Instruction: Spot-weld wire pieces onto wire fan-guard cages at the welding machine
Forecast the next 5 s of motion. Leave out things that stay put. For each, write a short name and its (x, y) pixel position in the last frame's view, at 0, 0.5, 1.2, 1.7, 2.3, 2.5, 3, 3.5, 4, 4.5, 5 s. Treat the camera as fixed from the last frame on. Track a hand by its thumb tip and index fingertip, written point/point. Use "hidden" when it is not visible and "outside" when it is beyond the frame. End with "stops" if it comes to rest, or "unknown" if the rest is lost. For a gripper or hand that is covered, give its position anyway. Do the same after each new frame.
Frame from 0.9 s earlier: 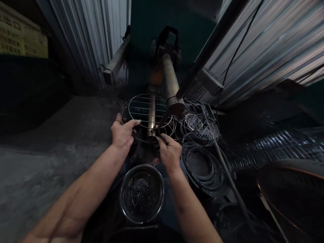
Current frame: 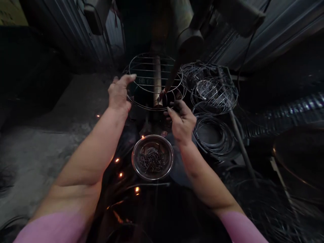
round wire fan-guard cage: (155, 81) (153, 82) (150, 84) (148, 79) (150, 78) (150, 79) (151, 79) (152, 82) (148, 84) stops
short wire piece: hidden hidden (160, 108) (160, 101) (161, 96) (161, 96) (160, 100) hidden hidden hidden hidden
right hand: (168, 110)/(166, 107) (145, 163)/(145, 161) (162, 108)/(161, 107) (163, 102)/(161, 102) (164, 95)/(162, 98) (164, 96)/(162, 99) (162, 100)/(161, 102) (153, 138)/(150, 134) (151, 160)/(147, 159) (167, 158)/(159, 154) (196, 153)/(193, 156)

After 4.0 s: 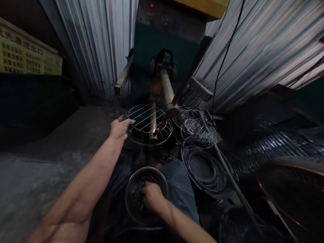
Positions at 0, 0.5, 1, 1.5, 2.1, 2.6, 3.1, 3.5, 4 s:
short wire piece: hidden hidden hidden (170, 158) (159, 137) (158, 133) (157, 137) (157, 136) hidden
left hand: (135, 121)/(129, 118) (135, 126)/(127, 120) (137, 128)/(128, 123) (137, 128)/(128, 122) (138, 127)/(130, 120) (137, 123)/(130, 119) stops
right hand: (146, 196)/(142, 195) (163, 194)/(155, 189) (191, 188)/(188, 191) (174, 163)/(169, 162) (162, 138)/(160, 138) (160, 133)/(159, 133) (160, 137)/(159, 137) (160, 138)/(157, 138) (166, 130)/(164, 131)

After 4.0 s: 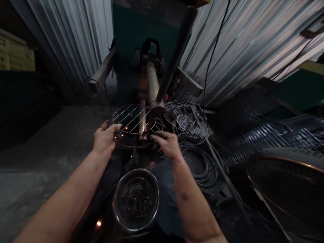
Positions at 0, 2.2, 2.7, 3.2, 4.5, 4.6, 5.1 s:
round wire fan-guard cage: (137, 126) hidden hidden (130, 130) (134, 124) stops

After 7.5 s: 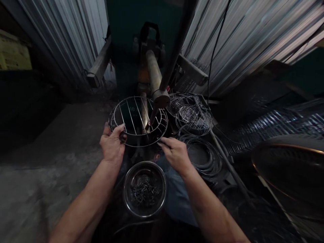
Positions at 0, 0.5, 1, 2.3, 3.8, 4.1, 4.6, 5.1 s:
round wire fan-guard cage: (138, 121) (137, 117) (139, 115) (142, 116) (136, 119) (136, 122) (138, 120) (137, 117)
short wire piece: (157, 141) (149, 134) (149, 129) (149, 132) hidden hidden hidden hidden
short wire piece: hidden hidden hidden hidden hidden (145, 165) (149, 138) (150, 133)
left hand: (125, 125)/(116, 123) (124, 122)/(114, 118) (125, 117)/(118, 115) (126, 107)/(119, 103) (117, 121)/(111, 121) (120, 125)/(112, 123) (124, 125)/(117, 121) (124, 122)/(117, 118)
right hand: (162, 143)/(157, 144) (152, 136)/(151, 135) (152, 130)/(150, 130) (152, 134)/(151, 134) (141, 193)/(138, 192) (147, 167)/(144, 166) (150, 140)/(148, 139) (152, 136)/(151, 135)

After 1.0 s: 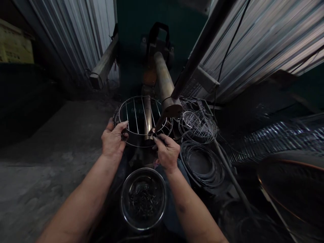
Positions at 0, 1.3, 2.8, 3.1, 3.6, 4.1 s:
round wire fan-guard cage: (143, 121) (146, 120) (139, 124) (139, 128) (142, 126) (141, 123)
short wire piece: hidden hidden hidden (146, 175) (152, 146) (154, 141)
left hand: (128, 122)/(120, 118) (129, 110)/(122, 106) (119, 126)/(112, 124) (123, 131)/(113, 128) (126, 131)/(119, 126) (127, 128)/(119, 123)
right hand: (156, 138)/(154, 138) (156, 142)/(155, 141) (140, 203)/(136, 202) (149, 178)/(145, 176) (154, 148)/(152, 147) (156, 144)/(154, 143)

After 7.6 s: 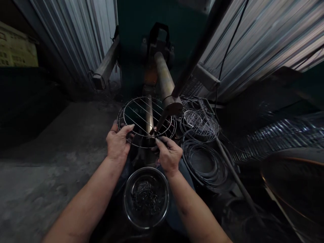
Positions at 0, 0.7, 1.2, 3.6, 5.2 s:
round wire fan-guard cage: (147, 122) (147, 119) (149, 120) (154, 121) hidden
left hand: (134, 125)/(127, 121) (134, 121)/(127, 117) (135, 120)/(127, 116) (144, 111)/(142, 103) unknown
right hand: (158, 139)/(156, 139) (157, 135)/(156, 136) (156, 138)/(156, 138) (174, 130)/(175, 128) (179, 145)/(175, 140)

